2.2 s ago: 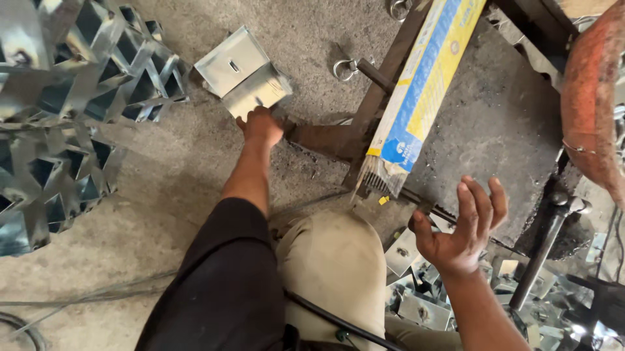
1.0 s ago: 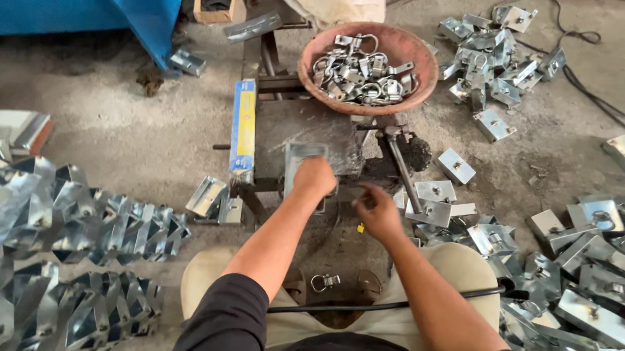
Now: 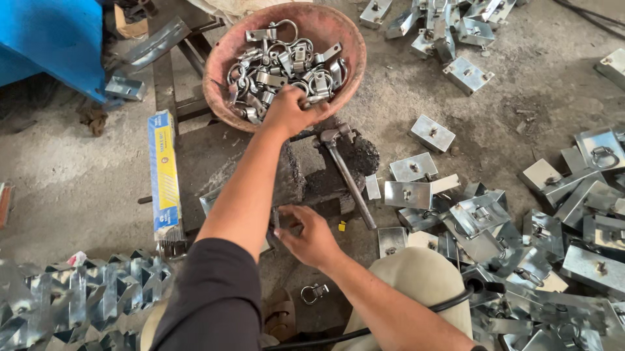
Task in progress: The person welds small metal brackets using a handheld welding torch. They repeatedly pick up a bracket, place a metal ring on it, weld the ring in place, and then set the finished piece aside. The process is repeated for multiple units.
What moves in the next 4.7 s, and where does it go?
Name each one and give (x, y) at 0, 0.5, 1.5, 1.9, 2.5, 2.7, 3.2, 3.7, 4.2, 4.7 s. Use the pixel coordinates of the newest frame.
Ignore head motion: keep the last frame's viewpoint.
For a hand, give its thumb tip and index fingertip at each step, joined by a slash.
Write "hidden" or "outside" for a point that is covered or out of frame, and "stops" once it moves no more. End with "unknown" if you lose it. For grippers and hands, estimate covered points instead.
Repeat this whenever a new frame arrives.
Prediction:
shiny slotted metal box bracket: (232, 216) (211, 212) (226, 218) (233, 214) (244, 209) (247, 215) (188, 202) (219, 186) (226, 178) (222, 171)
metal ring with tab: (312, 99) (266, 209) (207, 206) (217, 201) (227, 202) (230, 206) (176, 205) (207, 185) (214, 177) (214, 173)
steel-handled hammer: (348, 175) (348, 175) (346, 157) (334, 264) (297, 210) (321, 190) (332, 174) (334, 184) stops
black welding electrode holder with cable: (488, 288) (488, 288) (488, 288) hidden hidden hidden hidden hidden (499, 314) (329, 220)
left hand: (328, 105)/(302, 105) (286, 234)/(256, 182) (213, 183)/(211, 176) (220, 181)/(223, 176) (231, 183)/(221, 169) (229, 186)/(220, 175) (213, 243)/(203, 225) (219, 174)/(210, 166) (220, 167)/(214, 163) (217, 163)/(212, 160)
right hand: (279, 233)/(282, 210) (282, 216)/(282, 187) (361, 189)/(370, 181) (353, 287)/(344, 258) (320, 253)/(329, 258) (337, 232)/(352, 233) (348, 203)/(357, 188) (444, 239)/(460, 221) (500, 281)/(489, 276) (360, 193)/(354, 196)

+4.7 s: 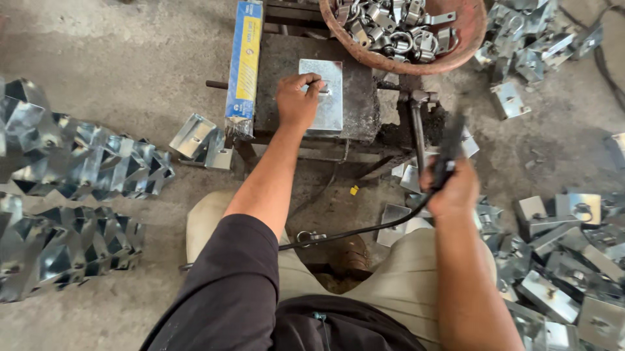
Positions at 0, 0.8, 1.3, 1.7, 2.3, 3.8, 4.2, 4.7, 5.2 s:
shiny slotted metal box bracket: (321, 95) (319, 95) (320, 95) (320, 96) (318, 95) (314, 104) (310, 100) (338, 113) (331, 122)
metal ring with tab: (323, 92) (323, 90) hidden hidden hidden (314, 94) (324, 113) (340, 99) (330, 121)
black welding electrode holder with cable: (446, 161) (382, 137) (378, 139) (374, 139) (372, 139) (406, 145) (431, 165) (446, 168) (418, 169)
left hand: (320, 84)/(317, 79) (318, 86)/(313, 80) (317, 83)/(315, 79) (317, 83)/(315, 80) (316, 84)/(314, 81) (331, 136)/(284, 111) (298, 123)/(283, 111) (296, 144)/(331, 141) (292, 148)/(291, 96)
right hand: (457, 152)/(447, 154) (348, 166)/(378, 137) (345, 166)/(374, 136) (339, 169)/(371, 134) (339, 170)/(372, 134) (377, 156)/(400, 134) (401, 166)/(425, 144) (432, 167)/(431, 143) (387, 173)/(407, 150)

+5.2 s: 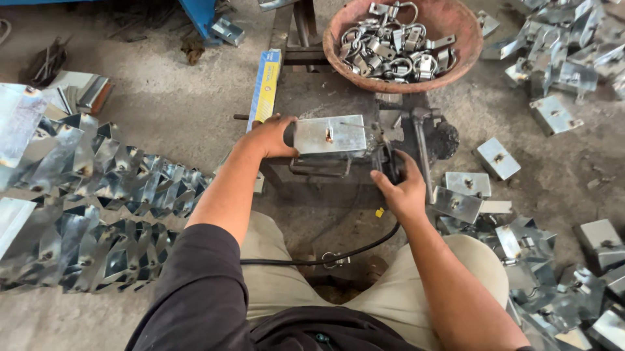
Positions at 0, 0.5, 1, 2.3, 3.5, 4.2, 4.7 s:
black welding electrode holder with cable: (386, 161) (376, 159) (378, 160) (408, 150) (314, 169) (314, 172) (320, 170)
left hand: (296, 159)/(294, 116) (296, 159)/(297, 116) (299, 158)/(298, 115) (342, 214)/(344, 190) (353, 218)/(357, 206) (352, 217)/(356, 206) (359, 219)/(362, 201)
right hand: (375, 173)/(397, 152) (366, 173)/(383, 153) (367, 172)/(384, 150) (404, 166)/(408, 149) (318, 189)/(317, 172) (321, 189)/(320, 172) (328, 188)/(328, 172)

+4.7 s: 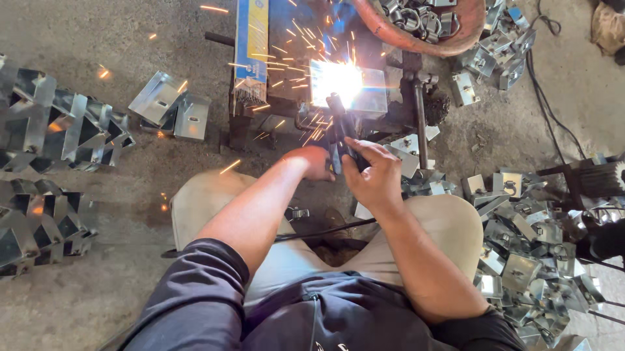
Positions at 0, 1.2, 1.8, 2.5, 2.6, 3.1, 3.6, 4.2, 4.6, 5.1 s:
shiny slotted metal box bracket: (349, 88) (367, 88) outside hidden hidden hidden hidden hidden hidden hidden
metal ring with tab: hidden (386, 86) outside hidden hidden hidden hidden hidden hidden hidden
black welding electrode holder with cable: (341, 135) (432, 272) (441, 283) hidden hidden hidden hidden hidden hidden hidden
shiny slotted metal box bracket: (157, 98) (157, 98) (157, 98) (157, 98) (157, 98) (157, 98) (157, 98) (157, 98) (144, 163) (177, 141)
shiny slotted metal box bracket: (192, 117) (192, 117) (192, 117) (192, 117) (192, 117) (192, 117) (192, 117) (182, 168) stops
shiny slotted metal box bracket: hidden hidden hidden hidden hidden (152, 146) (152, 146) (155, 180) hidden hidden
left hand: (331, 183)/(329, 164) (320, 137)/(349, 92) (582, 273)/(623, 233) (192, 166)/(189, 163) (189, 192)/(179, 181) (203, 194)/(185, 186) (190, 177)/(179, 159) (190, 226)/(186, 213) (169, 194)/(168, 189) (153, 147)/(162, 147)
right hand: (349, 158)/(352, 139) (456, 277)/(438, 279) (473, 299)/(469, 297) (475, 177)/(477, 172) (421, 150)/(424, 142) (310, 131)/(324, 104) (307, 132)/(322, 102) (306, 126)/(322, 99) (305, 122)/(320, 96) (338, 128)/(352, 104)

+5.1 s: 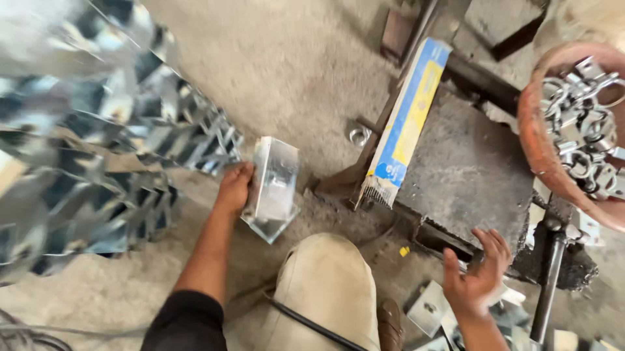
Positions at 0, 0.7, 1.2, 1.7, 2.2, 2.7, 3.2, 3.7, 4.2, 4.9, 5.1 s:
steel-handled hammer: (550, 273) (550, 273) (550, 273) (550, 273) (550, 273) (533, 253) (523, 248) (502, 246) (511, 263) stops
shiny slotted metal box bracket: (274, 179) (473, 243) (531, 281) (595, 300) (595, 300) (507, 265) (484, 249) (510, 276) (522, 221) (483, 206) (494, 209)
metal ring with tab: hidden hidden hidden (555, 169) (597, 212) (461, 200) (454, 205) (470, 213) (475, 180) (456, 166) (463, 169)
left hand: (248, 166)/(255, 167) (468, 227)/(452, 220) (535, 214)/(519, 196) (575, 193)/(541, 164) (615, 205)/(592, 202) (481, 181)/(473, 179) (458, 193)/(467, 180) (473, 192)/(479, 184) (454, 216)/(461, 195) (458, 163)/(460, 160) (464, 167)/(464, 158)
right hand: (446, 249)/(476, 233) (480, 264)/(492, 255) (462, 281)/(470, 257) (487, 291)/(491, 268) (513, 278)/(531, 263) (495, 263)/(532, 259) (498, 271)/(510, 263) (485, 265)/(503, 260) (594, 340)/(614, 331) outside outside

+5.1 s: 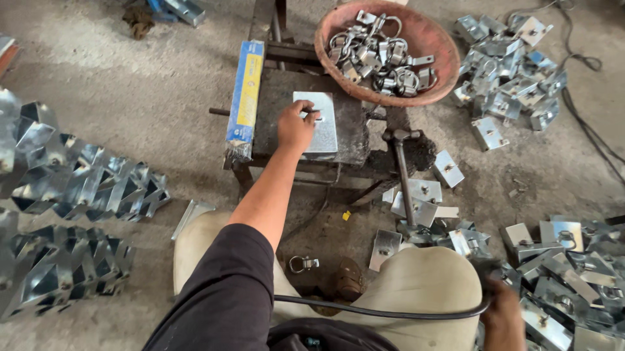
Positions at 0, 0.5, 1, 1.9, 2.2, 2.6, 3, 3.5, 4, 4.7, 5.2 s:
black welding electrode holder with cable: (493, 278) (413, 149) (368, 146) (360, 147) (359, 147) (358, 147) (358, 146) (358, 147) (356, 147) (362, 143) (364, 141)
shiny slotted metal box bracket: (315, 123) (321, 118) (323, 116) stops
right hand: (489, 269)/(484, 264) (416, 158)/(422, 143) (356, 163)/(374, 144) (346, 165)/(365, 143) (345, 164)/(365, 143) (344, 165)/(365, 143) (344, 166)/(365, 142) (343, 167)/(363, 143) (341, 168)/(362, 142) (345, 161)/(368, 136) (349, 161)/(371, 140)

